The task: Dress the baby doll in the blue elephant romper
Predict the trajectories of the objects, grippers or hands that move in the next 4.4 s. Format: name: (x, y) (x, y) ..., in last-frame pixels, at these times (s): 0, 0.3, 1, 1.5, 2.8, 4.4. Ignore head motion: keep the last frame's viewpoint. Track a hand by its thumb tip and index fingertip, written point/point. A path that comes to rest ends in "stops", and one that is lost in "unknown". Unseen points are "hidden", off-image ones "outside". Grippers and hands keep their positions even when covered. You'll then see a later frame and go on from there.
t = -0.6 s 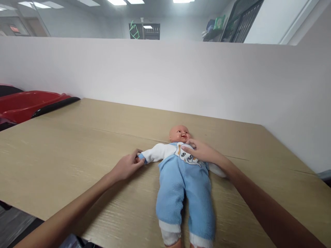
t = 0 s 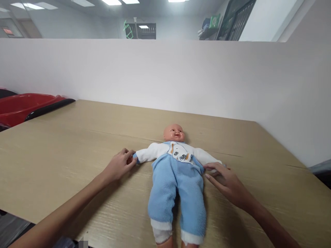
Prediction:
left hand: (137, 158)/(136, 158) (150, 156)/(152, 149) (201, 164)/(200, 162) (201, 168)/(203, 168) (200, 156)/(199, 155) (187, 146)/(190, 142)
right hand: (208, 175)/(204, 169) (226, 183)/(228, 167) (218, 175)/(218, 167) (207, 150)/(217, 150) (201, 163)/(205, 168) (190, 141)/(190, 148)

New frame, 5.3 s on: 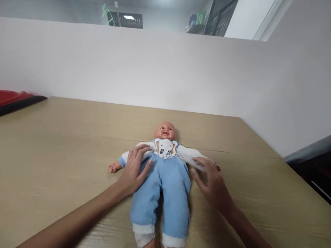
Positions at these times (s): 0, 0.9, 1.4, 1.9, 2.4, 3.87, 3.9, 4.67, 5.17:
baby doll in white outfit: (164, 156) (168, 160) (169, 159) (165, 158) (168, 157) (142, 148) (142, 148) (146, 147) (145, 146)
blue elephant romper: (162, 178) (165, 183) (173, 188) (173, 188) (162, 191) (130, 172) (131, 172) (139, 173) (138, 172)
left hand: (151, 161)/(154, 151) (151, 207)/(153, 177) (184, 201)/(188, 175) (207, 168)/(205, 157) (177, 123)/(176, 118) (123, 137)/(128, 138) (123, 137)/(128, 138) (124, 139)/(132, 129) (124, 139)/(131, 129)
right hand: (194, 170)/(193, 159) (192, 172)/(191, 178) (205, 166)/(208, 171) (231, 171)/(235, 177) (222, 170)/(223, 174) (154, 147)/(156, 149) (154, 147)/(155, 149) (156, 146)/(158, 149) (165, 162)/(166, 155)

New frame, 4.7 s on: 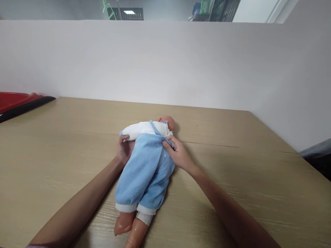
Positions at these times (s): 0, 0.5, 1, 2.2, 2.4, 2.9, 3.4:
baby doll in white outfit: (152, 143) (151, 143) (152, 142) (154, 142) (158, 144) (174, 153) (196, 156)
blue elephant romper: (146, 169) (145, 168) (145, 168) (150, 167) (151, 167) (167, 177) (192, 181)
left hand: (130, 136)/(138, 126) (130, 136)/(136, 126) (130, 135)/(138, 127) (135, 137)/(137, 130) (139, 138)/(141, 131) (175, 158)/(172, 142) (195, 165)/(194, 135)
right hand: (163, 142)/(164, 146) (172, 158)/(173, 151) (169, 151)/(170, 149) (169, 146)/(175, 138) (175, 152)/(178, 139) (191, 138)/(180, 141) (214, 142)/(208, 149)

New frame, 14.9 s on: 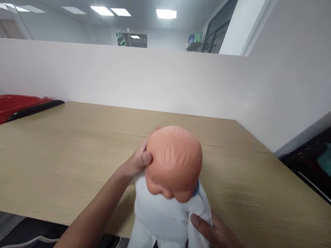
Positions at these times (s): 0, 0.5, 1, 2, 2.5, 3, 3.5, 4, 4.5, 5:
baby doll in white outfit: (168, 210) (167, 172) (167, 156) (167, 159) (167, 152) stops
right hand: (190, 217)/(184, 199) (189, 163)/(184, 173) (193, 160)/(194, 158) (194, 163)/(196, 163) (199, 202)/(198, 183) outside outside unknown

